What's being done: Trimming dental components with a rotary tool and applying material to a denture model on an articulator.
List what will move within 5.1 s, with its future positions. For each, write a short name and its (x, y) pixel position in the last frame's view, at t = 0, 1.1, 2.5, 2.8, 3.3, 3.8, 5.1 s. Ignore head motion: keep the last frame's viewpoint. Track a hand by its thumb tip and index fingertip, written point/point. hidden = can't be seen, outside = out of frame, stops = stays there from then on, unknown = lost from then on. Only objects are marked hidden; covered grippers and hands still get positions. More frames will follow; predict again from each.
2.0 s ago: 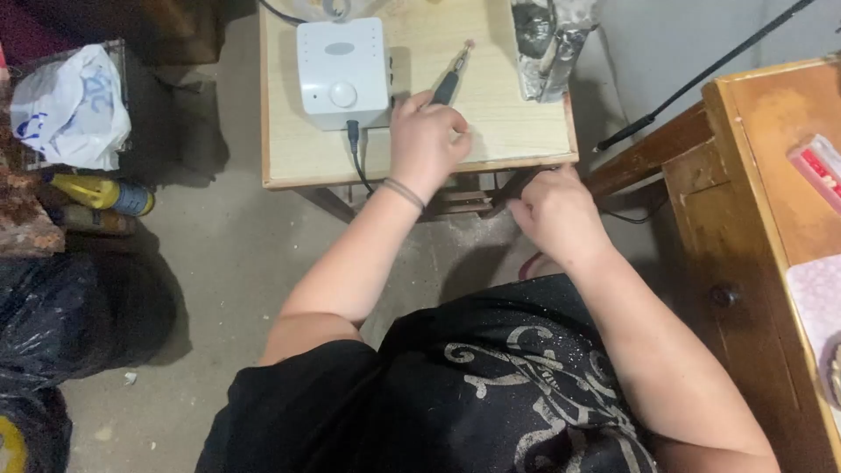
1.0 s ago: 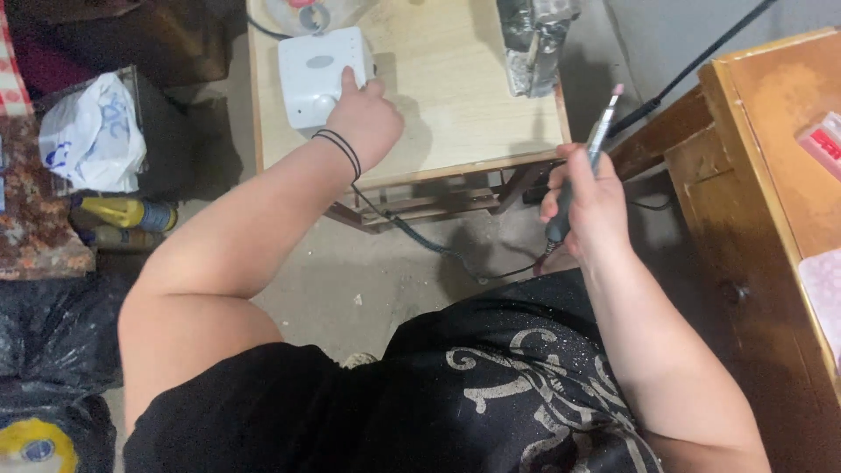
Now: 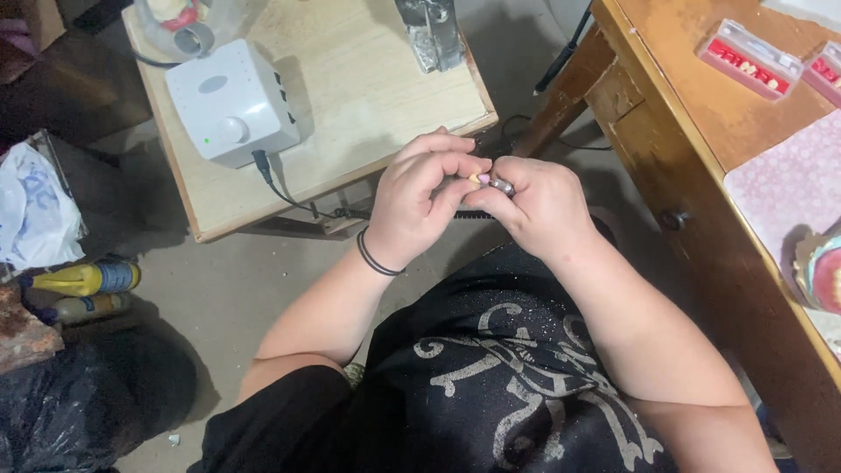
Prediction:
small artificial tooth: (474, 179) (481, 182) (493, 180) (491, 179) (494, 177) (494, 185) (493, 188)
left hand: (479, 180)/(475, 170) (481, 183)/(475, 187) (490, 178)/(487, 180) (490, 179)/(484, 181) (495, 175)/(489, 177) (495, 180)/(489, 182) (495, 184)/(485, 184)
right hand: (470, 183)/(500, 200) (480, 183)/(511, 205) (492, 181)/(514, 206) (495, 179)/(516, 207) (495, 179)/(514, 208) (492, 186)/(521, 206) (492, 190)/(519, 202)

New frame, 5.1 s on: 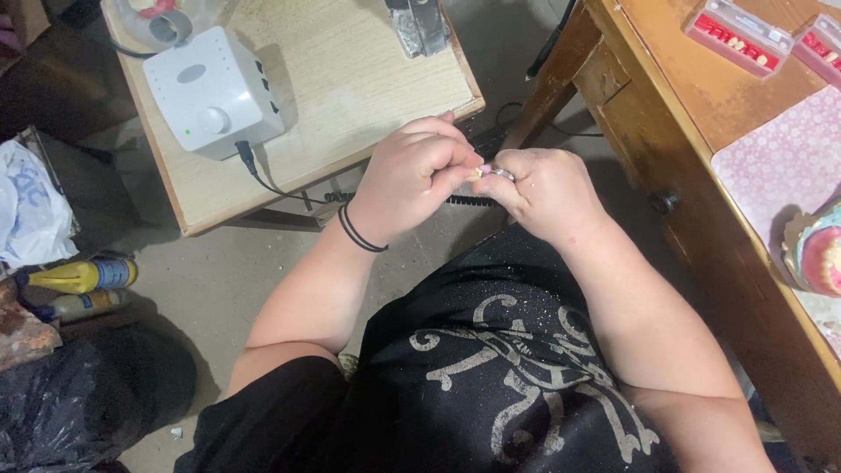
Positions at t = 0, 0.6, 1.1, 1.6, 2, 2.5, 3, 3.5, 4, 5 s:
small artificial tooth: (476, 173) (478, 169) (481, 167) (479, 165) (485, 163) (483, 162) (482, 168) (483, 172) (485, 169) (486, 160)
left hand: (477, 169)/(467, 170) (477, 169)/(471, 166) (483, 169)/(477, 165) (481, 165)/(474, 163) (485, 162)/(481, 160) (484, 163)/(477, 160) (483, 166)/(476, 163) (485, 170)/(478, 168) (488, 168)/(480, 163) (486, 159)/(479, 157)
right hand: (476, 176)/(505, 188) (481, 172)/(504, 190) (480, 174)/(505, 192) (480, 169)/(503, 192) (485, 167)/(506, 193) (485, 165)/(499, 193) (482, 165)/(513, 189) (482, 170)/(510, 191) (488, 167)/(513, 184) (489, 161)/(506, 183)

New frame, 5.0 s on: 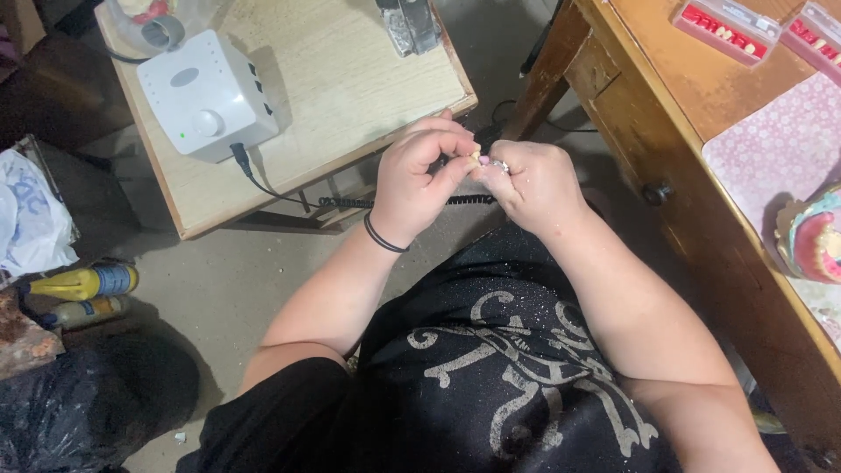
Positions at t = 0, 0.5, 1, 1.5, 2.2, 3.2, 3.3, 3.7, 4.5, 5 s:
dark rotary handpiece with pink bur: (502, 166) (525, 177) (520, 180) (525, 144) (500, 126) (308, 105) stops
small artificial tooth: (476, 156) (477, 165) (480, 171) (482, 193) (485, 222) hidden hidden hidden hidden hidden
left hand: (476, 156)/(469, 154) (480, 159)/(483, 150) (480, 175)/(484, 155) (274, 131)/(276, 139) (487, 228)/(487, 218) (374, 128)/(382, 118) (423, 138)/(433, 123) (410, 89)/(426, 93) (832, 163)/(827, 153) outside
right hand: (480, 158)/(498, 180) (481, 160)/(486, 170) (482, 171)/(482, 174) (484, 158)/(516, 175) (436, 124)/(453, 124) (458, 166)/(470, 153) (502, 166)/(518, 154) (437, 212)/(425, 138) outside outside

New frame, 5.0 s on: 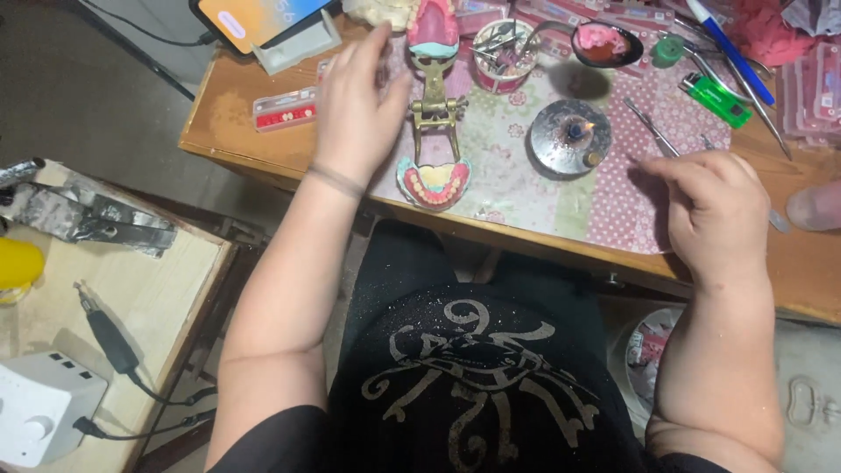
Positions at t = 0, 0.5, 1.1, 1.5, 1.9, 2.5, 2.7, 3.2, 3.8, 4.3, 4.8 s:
brass articulator with denture models: (436, 114) (434, 111) (452, 150) (456, 215) stops
metal wax spatula: (653, 168) (659, 172) (664, 155) (655, 156) (659, 158) (652, 160) (653, 160) (650, 160) (653, 162) (649, 162) (641, 164)
left hand: (403, 71)/(387, 27) (467, 55)/(411, 13) (488, 62)/(483, 27) (500, 144)/(504, 130) (506, 155)/(511, 143) stops
right hand: (674, 176)/(649, 170) (630, 155)/(628, 142) (663, 147)/(634, 147) (664, 148)/(631, 142) (670, 152)/(636, 148) (670, 155)/(635, 149) (669, 155)/(635, 149) (667, 156)/(634, 150) (666, 156)/(633, 152) (665, 157)/(631, 152) (658, 166)/(624, 154)

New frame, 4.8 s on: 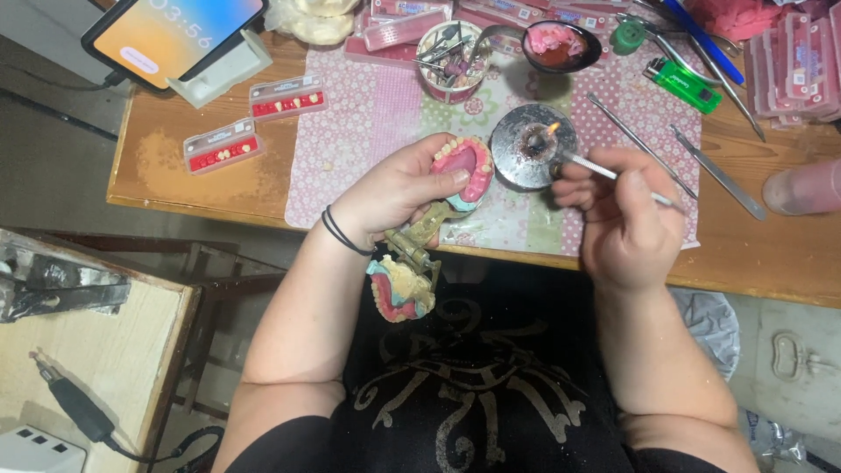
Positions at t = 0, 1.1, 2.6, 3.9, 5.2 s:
metal wax spatula: (612, 175) (558, 198) (552, 211) (556, 211) (643, 128)
left hand: (468, 179)/(475, 162) (468, 180)/(479, 159) (464, 175)/(475, 157) (454, 168)/(464, 154) (455, 171)/(470, 165)
right hand: (630, 174)/(594, 160) (579, 197)/(550, 191) (566, 210)/(537, 205) (567, 215)/(540, 207) (663, 114)/(628, 115)

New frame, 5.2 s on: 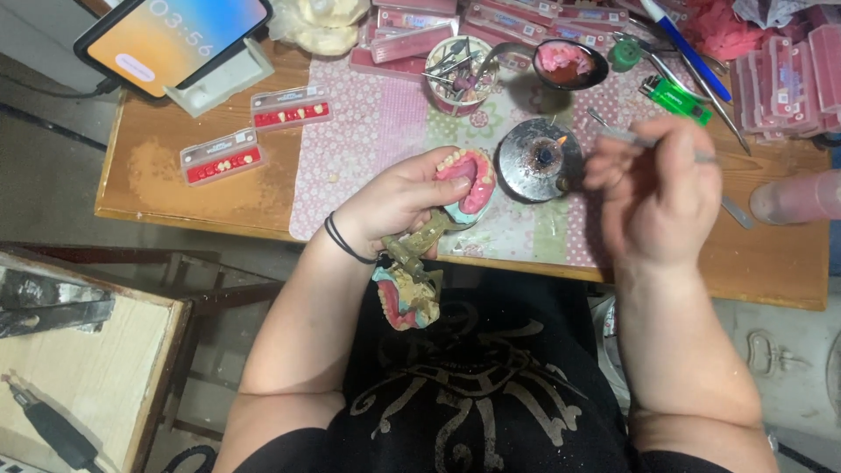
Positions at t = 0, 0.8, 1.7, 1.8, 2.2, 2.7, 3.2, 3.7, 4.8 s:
brass articulator with denture models: (417, 244) (414, 242) (414, 241) (413, 241) (414, 242) (415, 240) (414, 244) (389, 239) (137, 294)
metal wax spatula: (652, 145) (566, 218) (573, 217) (571, 211) (596, 210) (690, 122) (685, 169) (625, 191) (579, 224)
left hand: (467, 184)/(479, 178) (460, 175)/(470, 168) (456, 176)/(469, 165) (456, 177)/(470, 165) (457, 180)/(472, 167) (463, 185)/(479, 170) (459, 184)/(469, 174) (408, 161)/(415, 151) (60, 219)/(78, 177)
right hand: (672, 132)/(636, 132) (582, 225)/(553, 218) (586, 225)/(558, 221) (588, 224)/(560, 219) (602, 211)/(576, 206) (681, 116)/(658, 109) (653, 213)/(656, 146) (618, 189)/(617, 180) (339, 236)/(312, 202)

